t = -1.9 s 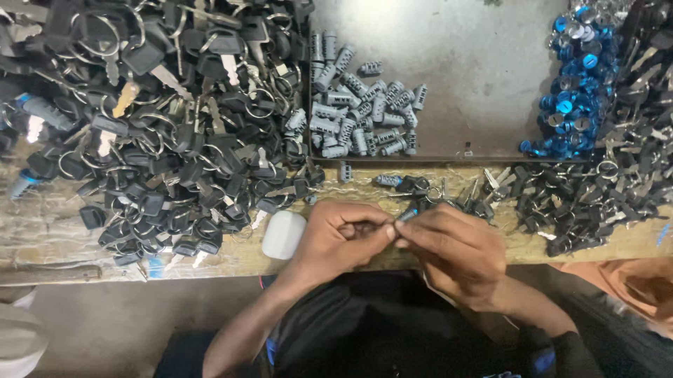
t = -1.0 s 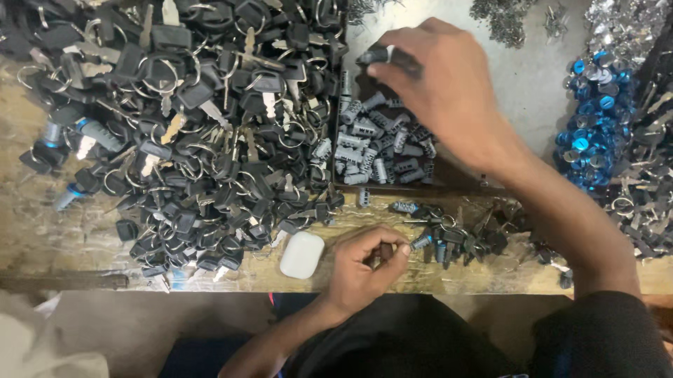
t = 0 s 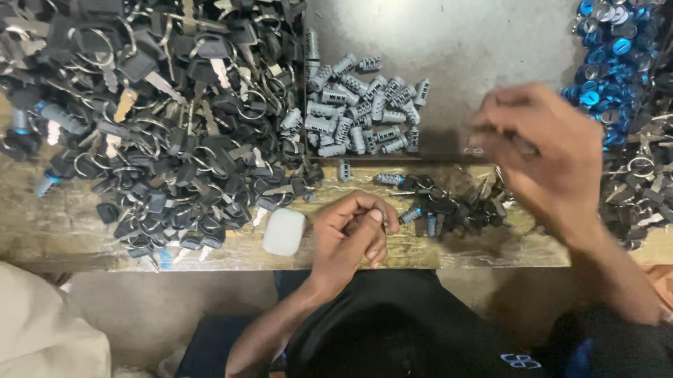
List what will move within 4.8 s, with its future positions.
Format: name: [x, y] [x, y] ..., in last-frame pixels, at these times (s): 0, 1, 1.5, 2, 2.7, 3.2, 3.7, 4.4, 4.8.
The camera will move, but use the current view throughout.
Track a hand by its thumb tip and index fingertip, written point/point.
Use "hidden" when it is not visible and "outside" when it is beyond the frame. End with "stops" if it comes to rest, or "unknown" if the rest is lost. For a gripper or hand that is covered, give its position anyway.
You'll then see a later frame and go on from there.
grey lock cylinder: [432, 103] [426, 242] [428, 241] [428, 237] [370, 225] [376, 225] [378, 215] [428, 255] [400, 282]
blue lock cap: hidden hidden hidden hidden hidden hidden [557, 48] [438, 254] [400, 238]
left hand: [377, 214]/[387, 216] [404, 235]/[403, 238] [403, 232]/[402, 234] [412, 232]/[408, 228] [358, 220]/[357, 212] [369, 223]/[366, 215] [374, 217]/[372, 213] [409, 254]/[405, 252] [396, 266]/[399, 255]
right hand: [475, 139]/[475, 126] [424, 243]/[429, 228] [424, 245]/[432, 228] [420, 246]/[430, 229] [601, 75]/[612, 69] [563, 35]/[581, 20] [556, 44]/[562, 23] [429, 260]/[438, 245] [391, 286]/[408, 264]

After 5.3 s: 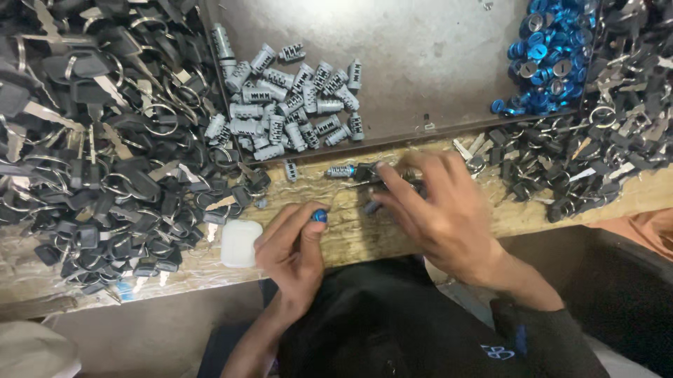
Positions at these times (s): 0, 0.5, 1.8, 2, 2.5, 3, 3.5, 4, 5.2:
grey lock cylinder: [319, 218] [363, 208] [334, 191] stops
blue lock cap: [319, 215] [365, 205] [345, 188] stops
bunch of black keys with lock cylinders: [381, 181] [411, 187] [389, 184] stops
left hand: [319, 217]/[320, 205] [366, 204]/[369, 190] [348, 207]/[353, 186] [329, 198]/[326, 185] [378, 208]/[383, 208] [350, 199]/[347, 194] [371, 212]/[370, 214] [376, 224]/[373, 219] [351, 208]/[349, 204]
right hand: [386, 208]/[383, 180] [425, 202]/[427, 192] [493, 41]/[498, 12] [482, 36]/[487, 28] [392, 216]/[387, 203] outside [400, 198]/[401, 192] [392, 224]/[396, 221] outside

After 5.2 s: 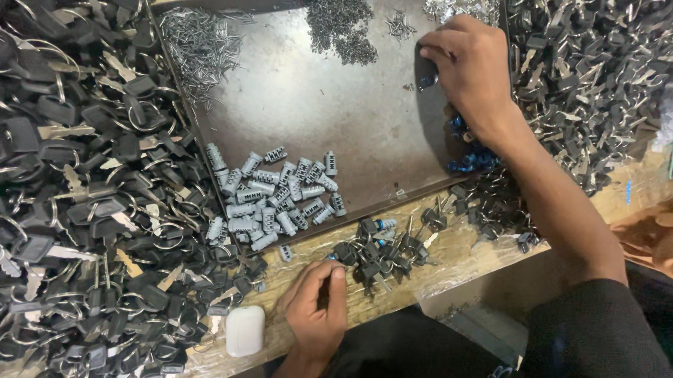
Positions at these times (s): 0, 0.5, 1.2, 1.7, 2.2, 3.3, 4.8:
left hand: [339, 269]/[336, 265] [330, 257]/[329, 254] [365, 279]/[373, 278] [361, 282]/[366, 281] [337, 266]/[341, 266] [363, 275]/[374, 286] [365, 274]/[365, 281]
right hand: [430, 53]/[427, 44] [419, 37]/[416, 30] [380, 279]/[393, 282] [383, 286]/[379, 275] [359, 174]/[358, 166] [391, 274]/[391, 258] [387, 284]/[385, 267]

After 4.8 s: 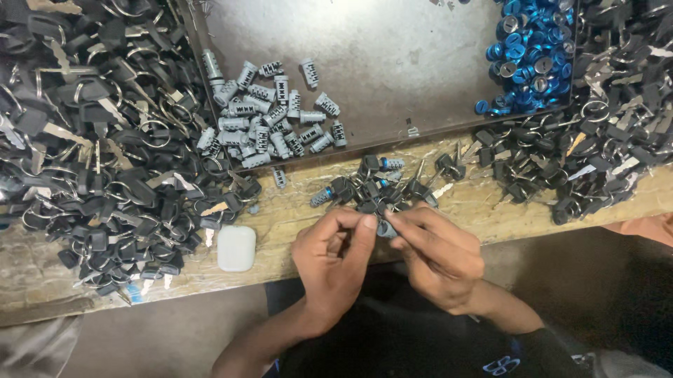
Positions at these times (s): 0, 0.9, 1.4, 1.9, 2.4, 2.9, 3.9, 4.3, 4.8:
grey lock cylinder: [319, 198] [319, 198] [319, 198] [319, 198] [319, 198] [319, 198] [346, 196] [343, 204] [341, 168]
blue lock cap: [328, 193] [328, 193] [328, 193] [328, 193] [328, 193] [328, 193] [359, 201] [353, 191] [347, 178]
bunch of black keys with lock cylinders: [373, 186] [373, 186] [373, 186] [373, 186] [373, 186] [373, 186] [360, 197] [360, 206] [356, 201]
grey lock cylinder: [386, 228] [352, 232] [333, 222] [339, 220] [379, 290] [376, 252] [335, 214] [340, 219] [338, 210]
blue lock cap: hidden hidden hidden [456, 73] [385, 277] [380, 246] [342, 210] [343, 215] hidden
left hand: [371, 220]/[371, 227] [343, 224]/[346, 219] [329, 222]/[324, 212] [336, 218]/[336, 207] [385, 270]/[379, 260] [382, 247]/[384, 238] [348, 214]/[347, 200] [340, 217]/[340, 204] [343, 211]/[336, 194]
right hand: [395, 235]/[392, 213] [442, 153]/[442, 141] [478, 47]/[487, 40] [455, 87]/[459, 77] [391, 284]/[393, 263] [387, 263]/[388, 248] [379, 202]/[387, 195] [363, 201]/[372, 193] [379, 199]/[360, 179]

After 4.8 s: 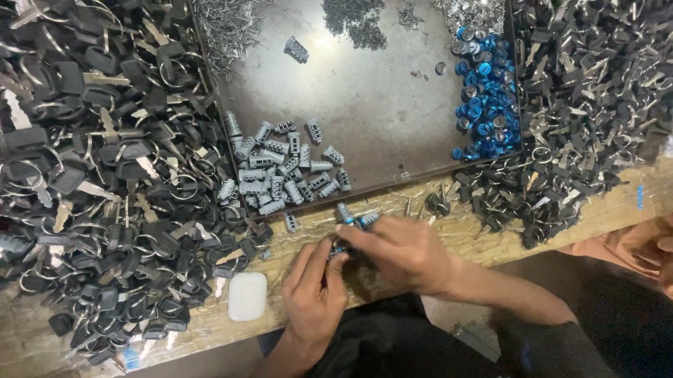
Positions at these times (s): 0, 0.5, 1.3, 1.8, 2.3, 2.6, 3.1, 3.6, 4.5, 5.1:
grey lock cylinder: [343, 212] [327, 221] stops
blue lock cap: [348, 220] [334, 227] stops
grey lock cylinder: [335, 251] [314, 253] hidden hidden hidden hidden [317, 244] stops
left hand: [337, 252]/[331, 236] [340, 252]/[332, 237] [342, 242]/[341, 244] [355, 252]/[352, 253] [345, 239]/[343, 242] [352, 248]/[356, 250] [371, 252]/[372, 255] [356, 251]/[353, 248] [328, 248]/[329, 246] [352, 256]/[359, 253]
right hand: [372, 239]/[355, 221] [420, 91]/[424, 86] [369, 84]/[356, 67] [373, 73]/[362, 63] [359, 74]/[350, 65] [376, 233]/[375, 232] [384, 247]/[381, 249] [384, 230]/[379, 220] [431, 79]/[438, 73] [366, 263]/[376, 258]

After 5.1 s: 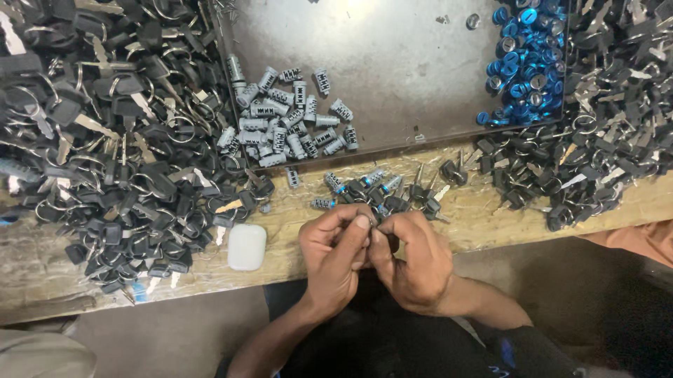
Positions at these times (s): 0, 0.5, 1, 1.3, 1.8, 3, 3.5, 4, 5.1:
grey lock cylinder: outside outside outside [329, 6] [382, 228] [378, 235] [327, 227] [332, 224] [373, 280]
blue lock cap: hidden hidden hidden hidden hidden hidden hidden [456, 60] [378, 269]
left hand: [361, 221]/[369, 219] [355, 220]/[362, 213] [346, 217]/[345, 214] [339, 217]/[337, 216] [360, 227]/[371, 234] [378, 240]/[369, 225] [321, 228]/[318, 218] [326, 226]/[321, 216] [371, 271]/[370, 253]
right hand: [374, 230]/[385, 225] [372, 225]/[372, 209] [373, 76]/[366, 68] [335, 17]/outside [397, 231]/[386, 212] [379, 239]/[386, 221] [486, 52]/[490, 45] [482, 88]/[472, 63] [379, 290]/[379, 264]

